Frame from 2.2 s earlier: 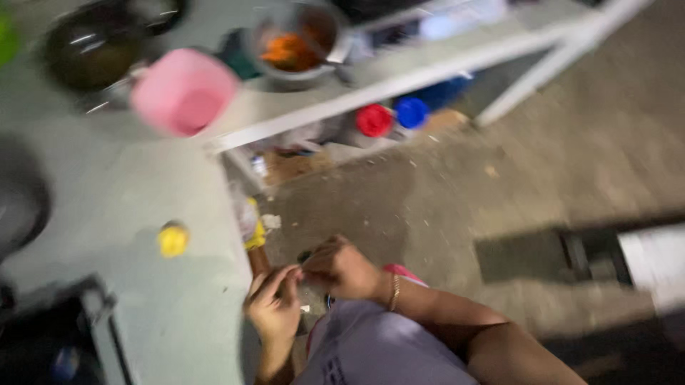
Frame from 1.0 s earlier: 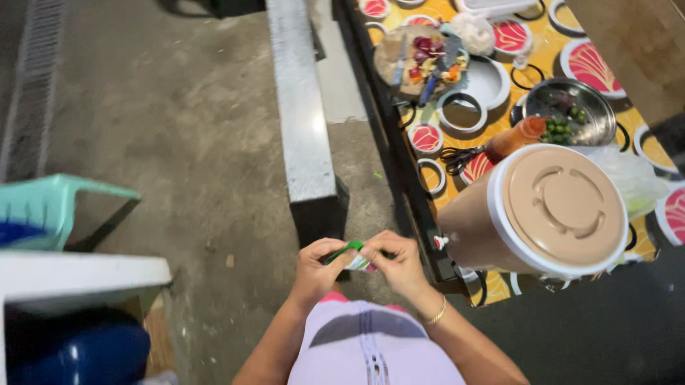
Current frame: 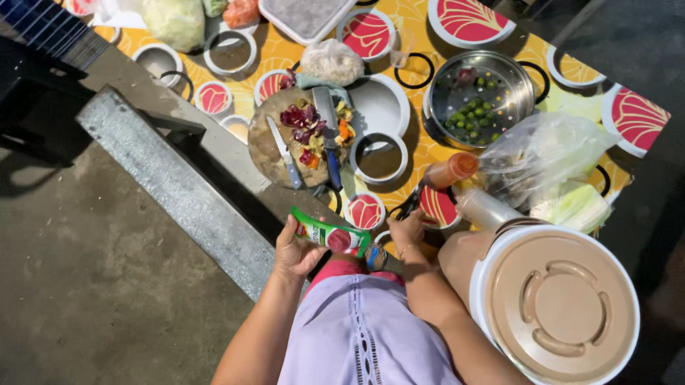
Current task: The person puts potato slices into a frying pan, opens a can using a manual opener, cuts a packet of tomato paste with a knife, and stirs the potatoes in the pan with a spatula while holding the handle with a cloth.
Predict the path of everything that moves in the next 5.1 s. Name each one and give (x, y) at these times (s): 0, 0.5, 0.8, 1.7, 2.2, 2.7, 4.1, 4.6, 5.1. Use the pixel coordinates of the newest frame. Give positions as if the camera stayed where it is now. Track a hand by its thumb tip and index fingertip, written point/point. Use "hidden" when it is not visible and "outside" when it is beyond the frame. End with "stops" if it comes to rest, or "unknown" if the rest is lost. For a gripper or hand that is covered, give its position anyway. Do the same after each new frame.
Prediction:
green tomato paste packet: (332, 235) (328, 162) (292, 121) (257, 96) (256, 103) (258, 114) (242, 95) (345, 192) outside
black scissors: (411, 202) (399, 226) (376, 175) (315, 150) (306, 150) (304, 151) (375, 186) hidden hidden
left hand: (294, 219)/(311, 217) (317, 145)/(334, 147) (308, 115)/(316, 114) (284, 101)/(290, 100) (281, 112)/(288, 112) (280, 124)/(287, 122) (259, 95)/(266, 93) (364, 188)/(370, 195) outside
right hand: (390, 218)/(410, 212) (389, 216)/(387, 221) (355, 193)/(365, 185) (292, 150)/(305, 152) (285, 142)/(297, 152) (285, 142)/(298, 155) (361, 184)/(372, 193) (343, 227)/(352, 211) outside

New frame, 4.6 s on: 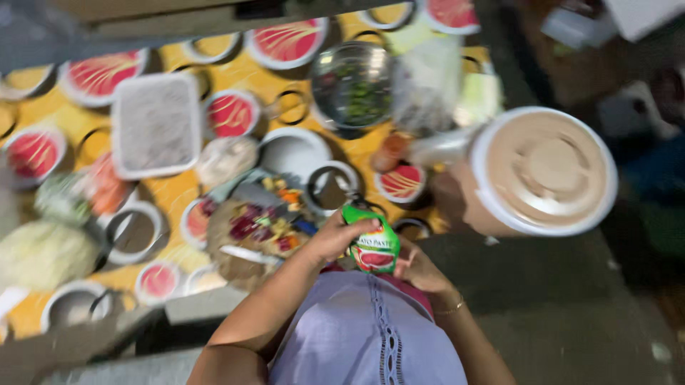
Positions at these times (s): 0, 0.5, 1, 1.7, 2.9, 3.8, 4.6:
green tomato paste packet: (372, 242) (646, 346) outside outside outside outside outside
left hand: (376, 224)/(381, 223) outside outside outside outside outside outside
right hand: (388, 265)/(378, 247) (598, 350)/(610, 332) outside outside outside outside outside

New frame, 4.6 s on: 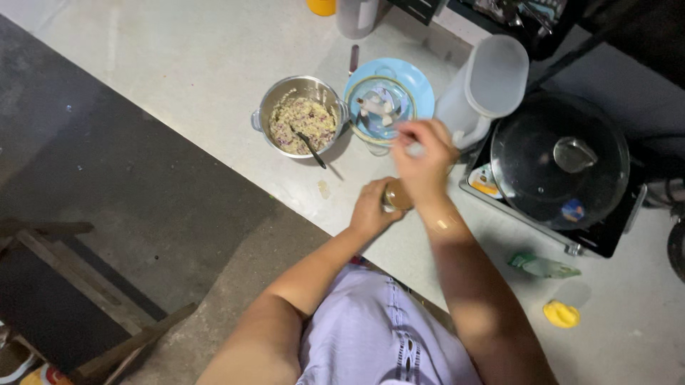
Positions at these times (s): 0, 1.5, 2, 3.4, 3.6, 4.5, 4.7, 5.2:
green tomato paste packet: (544, 266) (564, 268) (631, 313) outside stops
small yellow can opener: (561, 314) (561, 314) (561, 314) (561, 314) (563, 311) outside outside outside
small open tin can: (396, 196) (516, 247) (516, 247) (516, 247) (516, 247) (623, 303) outside outside
steel bowl of minced garlic and onion: (301, 117) (300, 115) (347, 208) (657, 364) stops
left hand: (402, 214)/(391, 182) (282, 141)/(276, 134) (328, 227)/(323, 218) (539, 350)/(537, 338) (511, 293)/(495, 260) (623, 325)/(634, 289) outside outside
right hand: (399, 138)/(400, 129) (592, 285)/(592, 287) (681, 327)/(682, 326) (614, 369)/(633, 354) (566, 328)/(593, 316) outside outside outside

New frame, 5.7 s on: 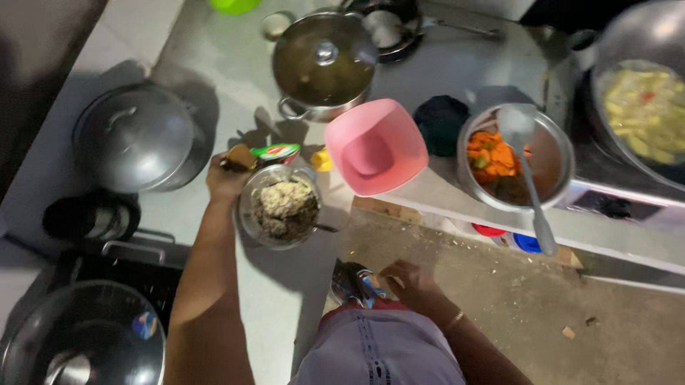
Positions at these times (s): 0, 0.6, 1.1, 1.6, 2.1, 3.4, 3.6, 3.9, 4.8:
long metal spatula: (528, 174) (528, 174) (575, 158) outside outside outside outside outside outside
dark blue and green cloth: (441, 124) (441, 124) (441, 124) (441, 124) (450, 115) (528, 46) (558, 28) (545, 40) (567, 42)
metal wok: (642, 91) (642, 91) (642, 91) (642, 91) (642, 91) (642, 91) (642, 91) (642, 91) (662, 102)
yellow potato slices: (645, 110) (645, 110) (645, 110) (645, 110) (649, 103) (648, 105) (658, 100) (656, 95) (650, 109)
left hand: (255, 163)/(230, 151) (233, 184)/(205, 160) (465, 169)/(459, 149) (516, 118)/(517, 98) (453, 98)/(451, 93) (524, 47)/(519, 22) (562, 33)/(558, 2) (557, 33)/(549, 13) (570, 63)/(581, 29)
right hand: (389, 278)/(386, 274) (540, 223)/(556, 213) (619, 219)/(622, 195) outside outside outside outside outside outside

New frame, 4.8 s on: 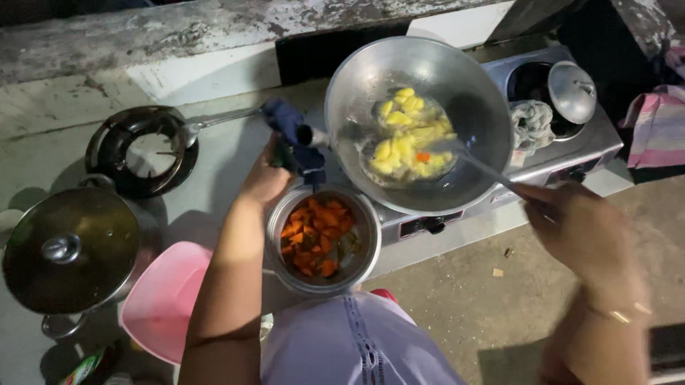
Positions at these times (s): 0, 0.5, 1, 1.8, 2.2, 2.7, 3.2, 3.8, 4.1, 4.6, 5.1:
long metal spatula: (487, 170) (461, 156) (442, 106) (489, 142) (451, 99) (467, 146) (480, 189) (439, 112) (485, 179) (428, 145) (422, 113)
dark blue and green cloth: (293, 141) (290, 134) (300, 126) (306, 117) (306, 119) stops
yellow potato slices: (410, 139) (408, 124) (400, 118) (409, 133) (397, 129) (407, 148) (409, 142) (397, 129) (401, 134) (399, 117) (401, 121)
left hand: (304, 161)/(297, 126) (304, 160)/(294, 139) (319, 148)/(302, 128) (326, 135)/(305, 112) (326, 137)/(304, 111) (325, 136)/(302, 112) stops
right hand: (528, 206)/(519, 187) (490, 186)/(487, 172) (458, 131)/(454, 120) (520, 173)/(516, 160) (483, 124)/(481, 113) (497, 167)/(492, 153) (523, 221)/(515, 204) (460, 137)/(457, 126) (531, 218)/(527, 202) (453, 188)/(448, 168) (446, 143)/(440, 128)

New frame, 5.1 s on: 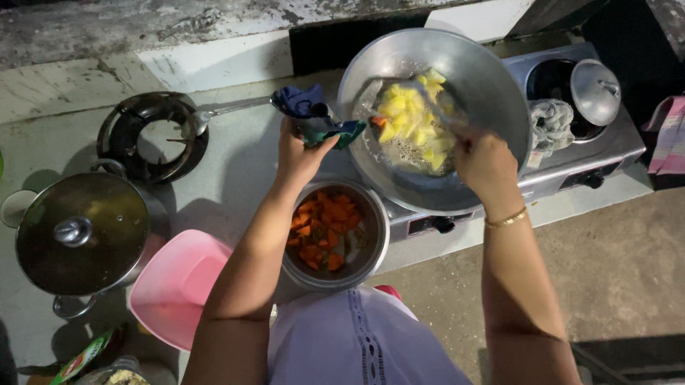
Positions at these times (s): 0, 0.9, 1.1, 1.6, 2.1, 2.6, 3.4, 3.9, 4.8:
long metal spatula: (437, 111) (466, 137) (474, 102) (494, 152) (438, 175) (435, 106) (465, 156) (465, 124) (470, 148)
dark blue and green cloth: (315, 117) (316, 113) (314, 110) (316, 106) (312, 112) (301, 119) (297, 124) (297, 131) (296, 131)
yellow potato slices: (413, 118) (415, 119) (415, 114) (418, 139) (419, 125) (417, 122) (425, 123) (413, 122) (415, 125)
left hand: (336, 135)/(312, 111) (335, 131)/(313, 110) (334, 127)/(316, 108) (333, 121)/(320, 105) (332, 130)/(311, 107) (325, 139)/(299, 113) (323, 143)/(296, 116) stops
right hand: (460, 142)/(454, 127) (494, 172)/(493, 160) (491, 137)/(489, 125) (532, 196)/(523, 176) (467, 220)/(461, 199) (456, 144)/(451, 126) (492, 195)/(489, 180) (477, 147)/(472, 140) (499, 182)/(495, 168)

